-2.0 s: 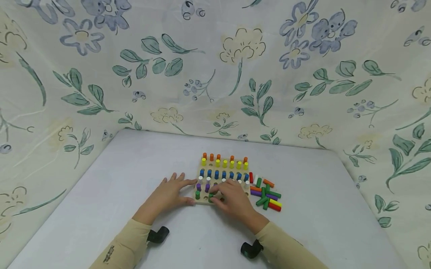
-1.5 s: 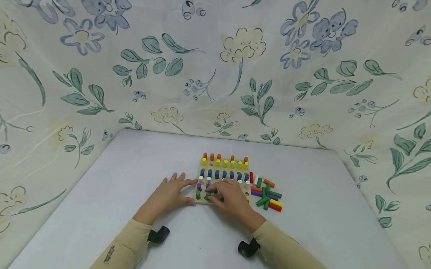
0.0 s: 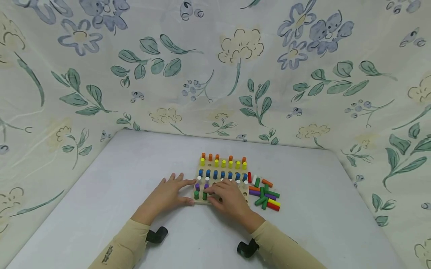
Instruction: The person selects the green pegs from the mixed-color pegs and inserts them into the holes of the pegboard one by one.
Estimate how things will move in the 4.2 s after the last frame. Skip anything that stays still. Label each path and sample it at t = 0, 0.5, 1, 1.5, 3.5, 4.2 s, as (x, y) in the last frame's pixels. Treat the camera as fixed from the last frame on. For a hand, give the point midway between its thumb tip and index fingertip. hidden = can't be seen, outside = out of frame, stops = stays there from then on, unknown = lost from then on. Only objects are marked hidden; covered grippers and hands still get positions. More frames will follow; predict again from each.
right hand: (195, 194) (198, 195) (203, 195) (205, 195) (223, 196) (230, 196)

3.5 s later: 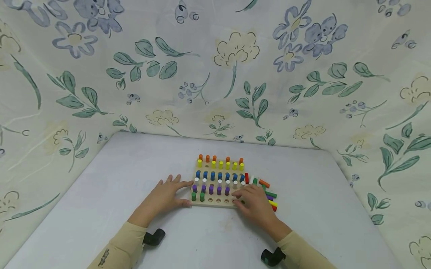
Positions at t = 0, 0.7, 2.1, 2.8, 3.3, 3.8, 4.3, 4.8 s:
right hand: (221, 198) (228, 198) (240, 198) (243, 197) (243, 197) (240, 197) (241, 194) (242, 193)

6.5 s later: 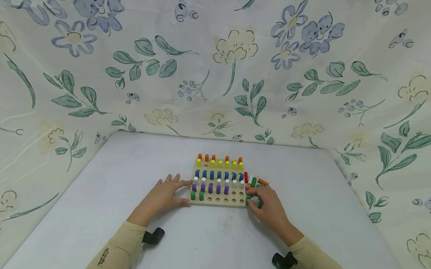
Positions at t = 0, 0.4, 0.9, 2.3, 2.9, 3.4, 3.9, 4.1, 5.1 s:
green peg: (249, 197) (245, 197) (240, 196) (225, 196) (219, 195) (213, 195) (210, 196) stops
right hand: (235, 196) (232, 196) (226, 196) (212, 194) (206, 194) (201, 193) (199, 194) (199, 194) (207, 195)

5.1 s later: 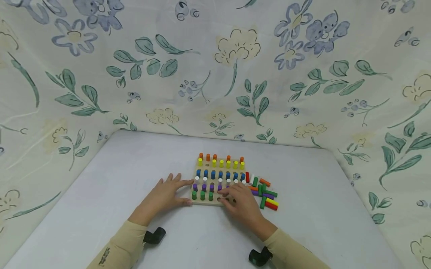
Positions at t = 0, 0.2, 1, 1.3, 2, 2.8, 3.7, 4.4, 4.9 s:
right hand: (208, 196) (210, 196) (217, 197) (222, 196) (229, 196) (236, 197) (244, 199) (248, 199) (248, 199)

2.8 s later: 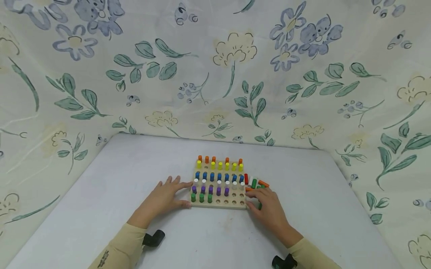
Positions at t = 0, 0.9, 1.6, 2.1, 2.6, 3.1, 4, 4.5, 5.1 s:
green peg: (261, 205) (261, 205) (262, 203) (261, 202) (257, 204) (255, 207) (256, 205) (256, 204) (251, 201)
right hand: (235, 198) (242, 200) (247, 200) (247, 200) (244, 199) (245, 198) (243, 204) (243, 204) (238, 201)

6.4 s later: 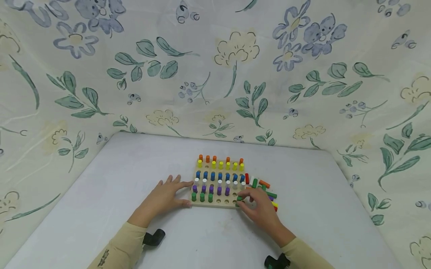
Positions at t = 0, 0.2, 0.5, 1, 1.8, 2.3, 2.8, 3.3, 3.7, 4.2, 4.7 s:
green peg: (240, 199) (238, 199) (236, 198) (230, 198) (223, 197) (220, 197) stops
right hand: (227, 198) (225, 198) (222, 198) (217, 197) (211, 196) (208, 196) (207, 196) (210, 197) (213, 196) (217, 197) (222, 197)

